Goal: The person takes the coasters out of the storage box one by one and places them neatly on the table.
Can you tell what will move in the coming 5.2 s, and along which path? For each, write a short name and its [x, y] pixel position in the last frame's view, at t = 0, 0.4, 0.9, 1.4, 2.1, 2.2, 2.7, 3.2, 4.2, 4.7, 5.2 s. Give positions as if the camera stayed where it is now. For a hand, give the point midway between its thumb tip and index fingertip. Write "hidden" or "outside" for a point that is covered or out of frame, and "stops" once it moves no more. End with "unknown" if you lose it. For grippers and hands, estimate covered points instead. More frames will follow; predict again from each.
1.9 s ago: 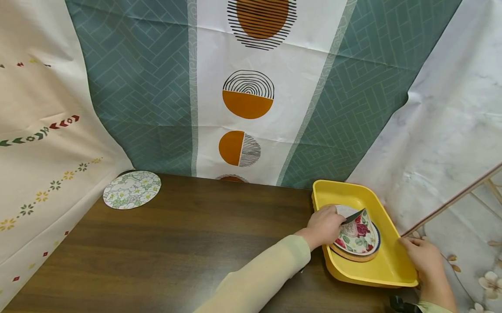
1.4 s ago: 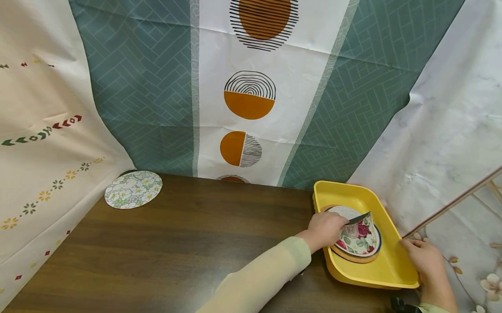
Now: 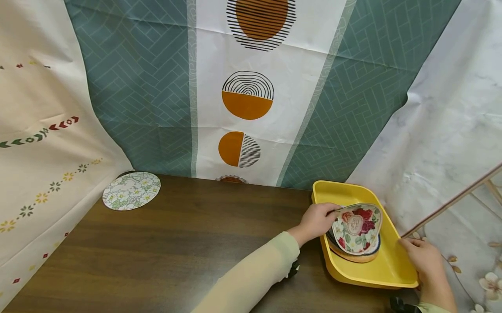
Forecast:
round coaster with red roses: [356, 229] [349, 224] [337, 217] [327, 212] [308, 205] [303, 204] [279, 198] [257, 195] [222, 191] [207, 191] [197, 193]
left hand: [339, 212] [330, 209] [316, 204] [306, 202] [286, 198] [281, 197] [259, 192] [236, 189] [200, 187] [186, 187] [176, 189]

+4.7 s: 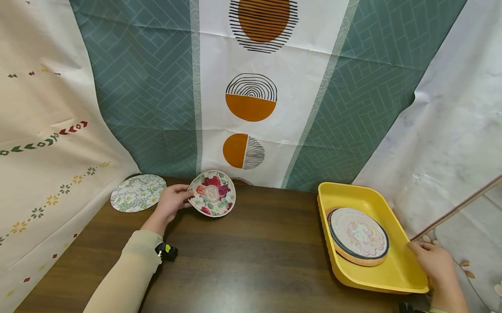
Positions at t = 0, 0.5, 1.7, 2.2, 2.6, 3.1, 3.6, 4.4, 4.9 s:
round coaster with red roses: [212, 193] [202, 195] [190, 198] stops
left hand: [191, 189] [181, 191] [167, 194] [164, 196] [164, 197] [164, 197] [164, 197] [179, 185] [197, 182]

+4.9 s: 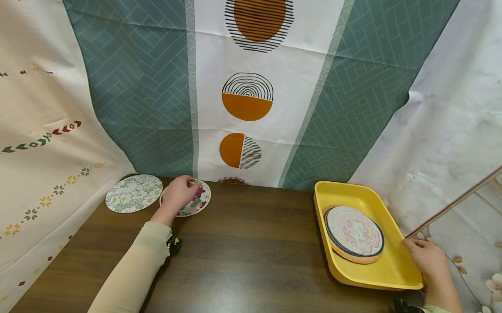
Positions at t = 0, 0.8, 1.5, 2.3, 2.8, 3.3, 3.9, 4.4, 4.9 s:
left hand: [194, 182] [223, 187] [254, 196] [288, 199] [307, 201] [323, 209] [337, 221] [346, 225] [343, 234]

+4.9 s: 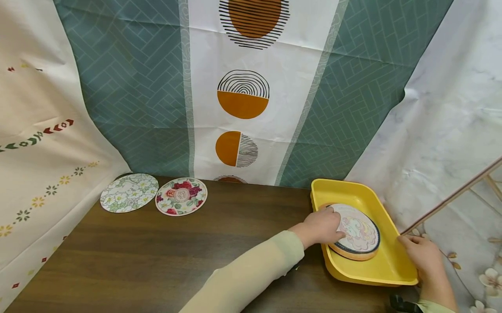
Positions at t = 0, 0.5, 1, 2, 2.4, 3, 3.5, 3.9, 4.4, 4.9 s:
left hand: [340, 232] [338, 237] [335, 235] [336, 234] [337, 237] [336, 234] [339, 224] [340, 219] [337, 226] [339, 226]

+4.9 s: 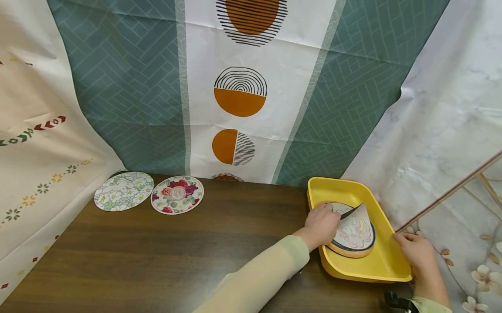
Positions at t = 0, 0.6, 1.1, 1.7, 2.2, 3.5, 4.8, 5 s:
pale pink unicorn coaster: [352, 227] [353, 229] [353, 229] [353, 227] [354, 224] [331, 210] [288, 200] [280, 198]
left hand: [335, 224] [338, 227] [338, 225] [339, 217] [336, 212] [308, 205] [265, 198] [258, 196]

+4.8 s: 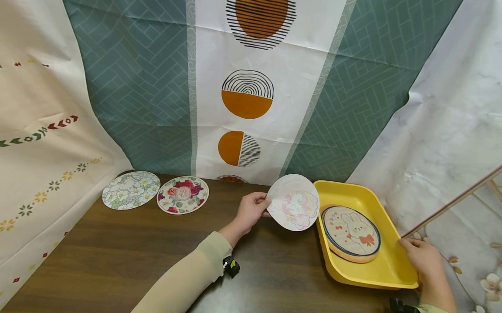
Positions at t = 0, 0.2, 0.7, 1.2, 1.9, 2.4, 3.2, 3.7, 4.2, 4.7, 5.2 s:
pale pink unicorn coaster: [293, 203] [285, 200] [268, 195] [255, 193] [241, 194] [235, 198] stops
left hand: [270, 200] [263, 198] [247, 194] [234, 192] [221, 193] [215, 196] [209, 197] [209, 199] stops

